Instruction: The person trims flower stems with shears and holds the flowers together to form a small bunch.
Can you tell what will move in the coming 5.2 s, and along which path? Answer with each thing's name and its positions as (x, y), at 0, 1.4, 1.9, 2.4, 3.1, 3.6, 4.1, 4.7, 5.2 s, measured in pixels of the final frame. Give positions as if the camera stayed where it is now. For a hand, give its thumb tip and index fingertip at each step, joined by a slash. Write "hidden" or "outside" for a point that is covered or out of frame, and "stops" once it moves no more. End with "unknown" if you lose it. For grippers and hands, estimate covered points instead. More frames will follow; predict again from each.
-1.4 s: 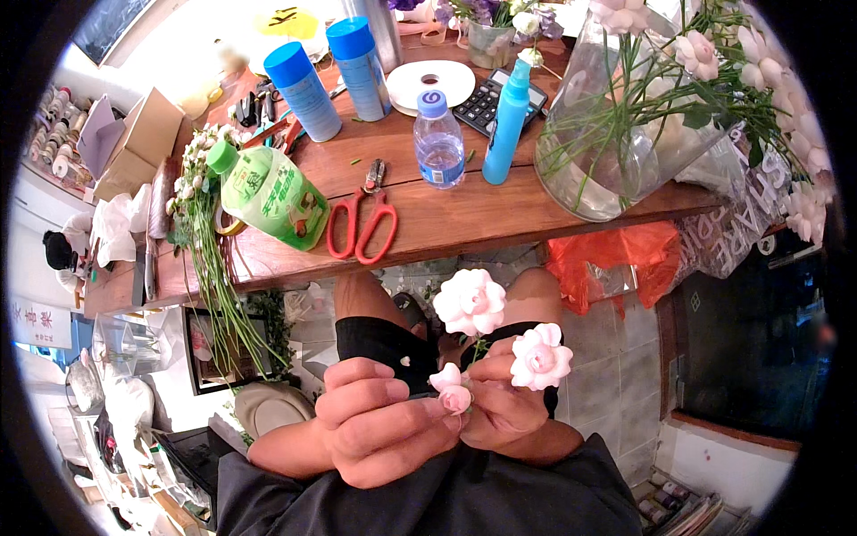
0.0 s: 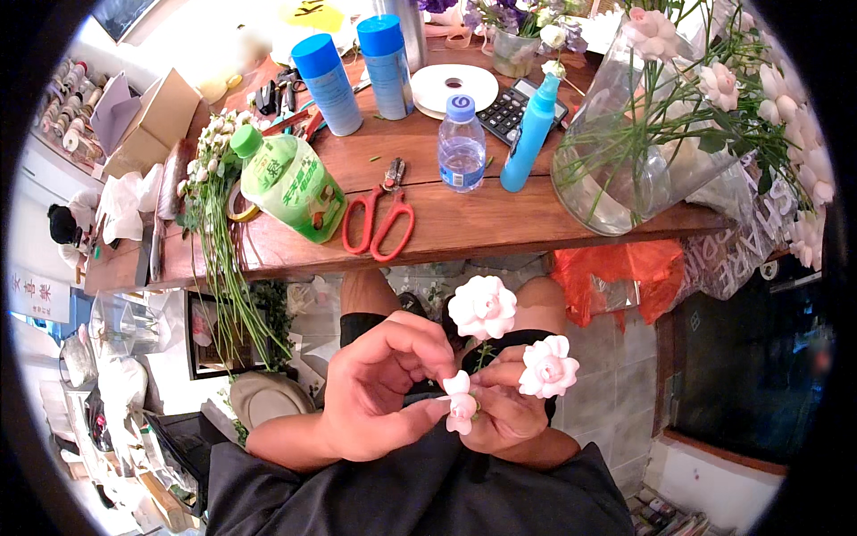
pale pink spray rose stem with three blooms: (490, 355) (498, 354) (500, 354) (500, 352) (503, 355) (507, 357) (501, 358) stops
left hand: (444, 415)/(438, 355) (461, 419)/(439, 399) (450, 394)/(443, 396) (453, 396)/(456, 408) (460, 412)/(446, 388) (455, 392)/(428, 378) (427, 375)/(426, 381) stops
right hand: (458, 397)/(458, 392) (460, 389)/(462, 375) (443, 393)/(456, 372) (443, 384)/(453, 370) (444, 394)/(451, 376) (437, 399)/(448, 372) stops

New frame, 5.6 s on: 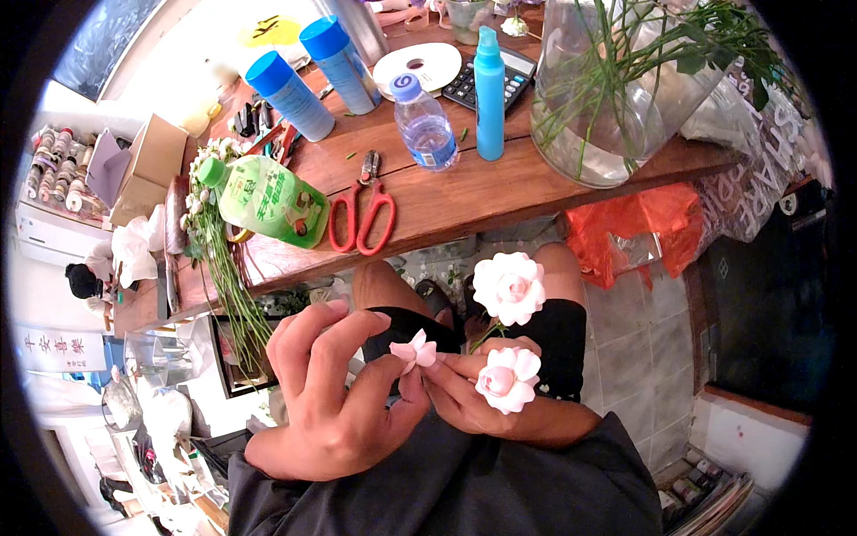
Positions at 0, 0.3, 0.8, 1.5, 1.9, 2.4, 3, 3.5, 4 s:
pale pink spray rose stem with three blooms: (481, 342) (480, 337) (482, 339) (487, 339) (487, 340) (465, 346) (460, 345) (445, 358) (441, 368)
left hand: (392, 373)/(390, 368) (395, 360)/(400, 365) (409, 369)/(403, 369) (441, 383)/(421, 406) (430, 405)/(413, 384) (427, 411)/(424, 381) (422, 397)/(409, 368) (422, 403)/(406, 376) (423, 398)/(401, 388)
right hand: (432, 380)/(425, 361) (433, 373)/(423, 359) (439, 384)/(431, 360) (437, 378)/(440, 365) (445, 395)/(448, 381) (430, 399)/(439, 377) (438, 401)/(438, 386) (439, 406)/(432, 407) (428, 432)/(448, 411)

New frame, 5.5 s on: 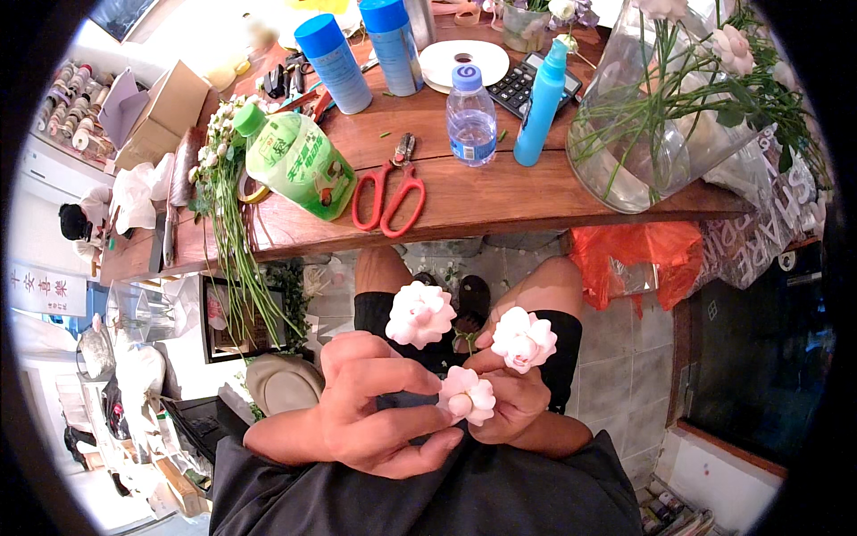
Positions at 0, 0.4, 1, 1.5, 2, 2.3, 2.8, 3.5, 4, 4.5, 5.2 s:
pale pink spray rose stem with three blooms: (466, 351) (469, 350) (473, 344) (474, 353) (483, 357) (478, 360) (480, 356) (478, 354) (479, 344) (481, 346) (480, 351)
left hand: (451, 423)/(449, 412) (451, 425)/(449, 416) (453, 419)/(456, 404) (456, 423)/(465, 417) (470, 420)/(483, 432) (470, 430)/(477, 435) (478, 446)/(476, 449) (470, 444)/(468, 455) (500, 382)/(505, 411) (483, 416)/(490, 423) (469, 428)/(480, 419)
right hand: (451, 408)/(461, 385) (443, 408)/(456, 392) (458, 381)/(454, 375) (453, 391)/(454, 379) (481, 383)/(483, 374) (476, 400)/(471, 356) (449, 407)/(467, 384) (448, 401)/(465, 391) (451, 407)/(472, 379) (439, 414)/(465, 384) (453, 391)/(461, 380)

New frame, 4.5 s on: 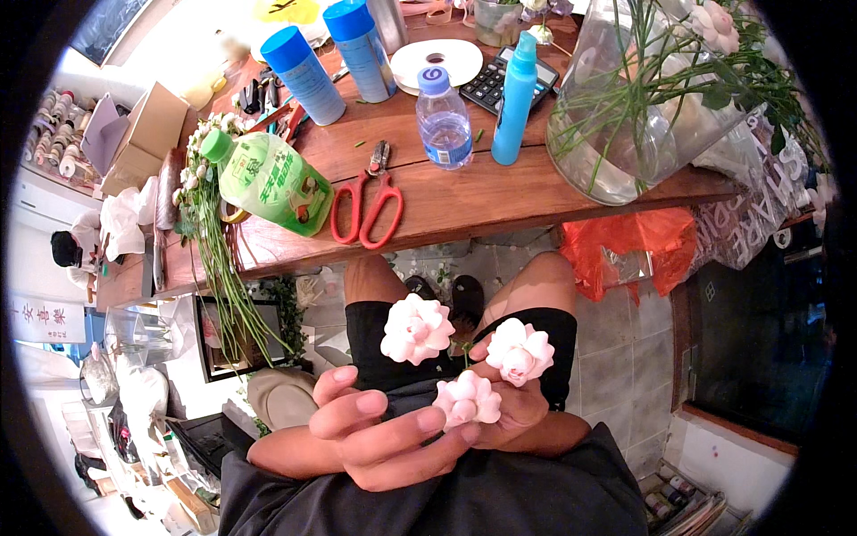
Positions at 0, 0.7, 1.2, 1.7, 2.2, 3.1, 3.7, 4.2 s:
pale pink spray rose stem with three blooms: (466, 358) (465, 364) (468, 368) (469, 367) (470, 372) (472, 374) (487, 346) (511, 383)
left hand: (472, 428)/(477, 437) (458, 441)/(466, 434) (475, 443)/(473, 443) (464, 448)/(463, 456) (464, 449)/(464, 448) (440, 393)/(418, 346) (469, 347)/(477, 339) (472, 370)/(487, 363)
right hand: (430, 427)/(453, 397) (441, 404)/(448, 392) (433, 420)/(450, 403) (433, 424)/(459, 408) (445, 415)/(459, 403) (444, 425)/(449, 413) (488, 408)/(503, 380) (481, 388)/(483, 359)

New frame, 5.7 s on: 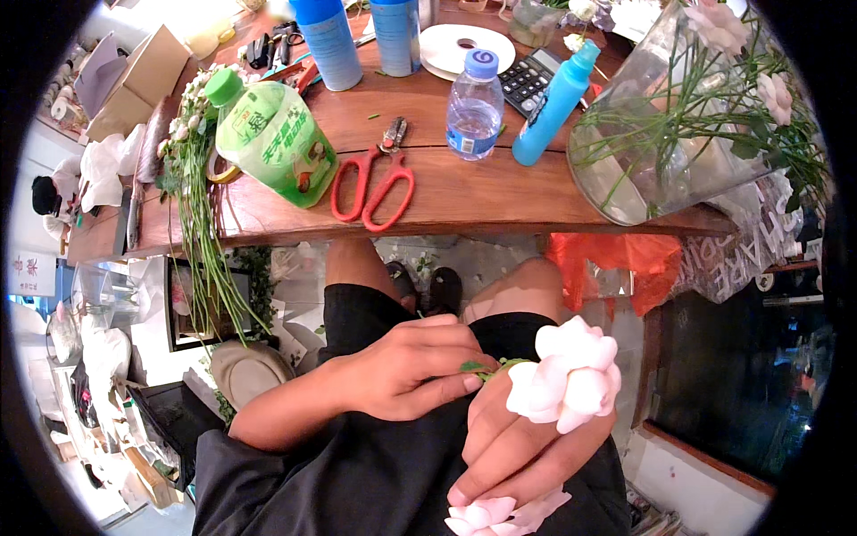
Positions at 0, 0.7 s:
right hand: (511, 486)/(487, 487) (553, 519)/(516, 516)

